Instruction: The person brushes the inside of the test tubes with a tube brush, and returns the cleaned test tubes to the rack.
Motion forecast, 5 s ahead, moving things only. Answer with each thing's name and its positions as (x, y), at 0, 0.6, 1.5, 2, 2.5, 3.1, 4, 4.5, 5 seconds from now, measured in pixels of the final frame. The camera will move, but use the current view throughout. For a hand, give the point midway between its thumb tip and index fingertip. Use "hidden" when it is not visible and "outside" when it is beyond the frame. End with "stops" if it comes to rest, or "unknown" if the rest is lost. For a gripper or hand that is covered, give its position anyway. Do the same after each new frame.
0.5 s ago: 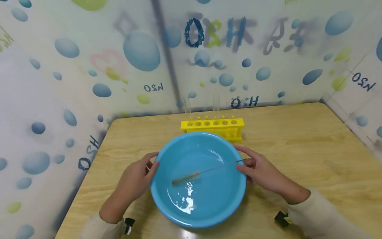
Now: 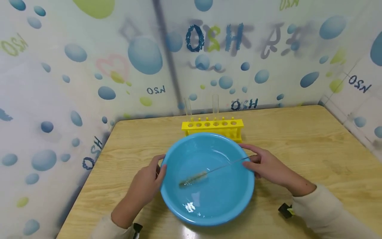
blue plastic basin: (207, 179) (216, 178) stops
wire-handled tube brush: (216, 169) (222, 169) (220, 168) (220, 166) (221, 167) (222, 166) (230, 165) (238, 150) (238, 146)
clear glass test tube: (189, 115) (189, 115) (189, 114) (185, 110) (172, 98) (167, 140) (165, 160) stops
left hand: (163, 161) (170, 161) (187, 106) (186, 105) (175, 91) (176, 134) (185, 155) stops
right hand: (237, 153) (243, 149) (248, 152) (249, 154) (249, 153) (250, 153) (261, 149) (274, 139) (274, 138)

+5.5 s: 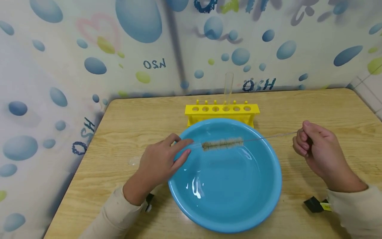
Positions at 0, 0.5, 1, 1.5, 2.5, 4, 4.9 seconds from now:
wire-handled tube brush: (252, 140) (252, 137) (252, 138) (250, 138) (246, 141) (243, 142) (242, 139)
right hand: (302, 132) (300, 132) (300, 133) (298, 134) (290, 138) (294, 137) (293, 127)

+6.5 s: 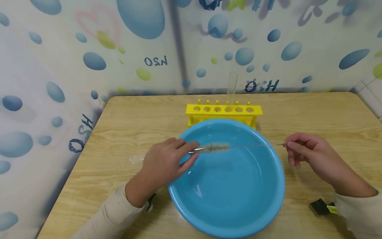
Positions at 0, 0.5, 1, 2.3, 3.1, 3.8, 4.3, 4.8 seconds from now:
wire-handled tube brush: (239, 146) (239, 147) (239, 146) (236, 146) (232, 150) (228, 151) (227, 154) (226, 155)
right hand: (282, 145) (281, 147) (286, 141) (286, 143) (278, 149) (278, 149) (275, 154) (275, 153)

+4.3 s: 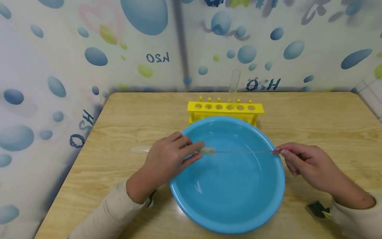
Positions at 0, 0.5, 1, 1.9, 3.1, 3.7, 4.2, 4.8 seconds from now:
wire-handled tube brush: (228, 152) (227, 152) (227, 156) (226, 157) (224, 157) (220, 159) stops
right hand: (276, 152) (276, 151) (276, 158) (275, 162) (272, 162) (268, 171) (266, 171) (273, 170)

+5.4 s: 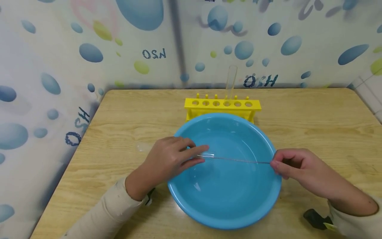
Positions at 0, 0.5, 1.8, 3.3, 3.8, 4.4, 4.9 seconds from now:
wire-handled tube brush: (221, 158) (218, 158) (216, 156) (214, 153) (215, 156) stops
right hand: (270, 167) (267, 171) (264, 165) (263, 160) (264, 162) stops

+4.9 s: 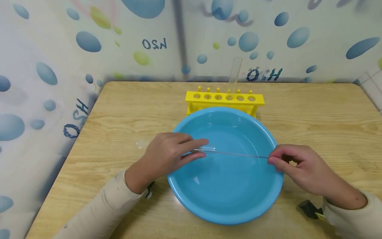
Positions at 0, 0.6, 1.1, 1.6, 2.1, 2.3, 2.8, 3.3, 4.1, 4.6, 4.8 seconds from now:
right hand: (267, 162) (265, 163) (261, 165) (266, 165) (265, 155) (267, 152) (267, 154) (264, 152) (269, 157) stops

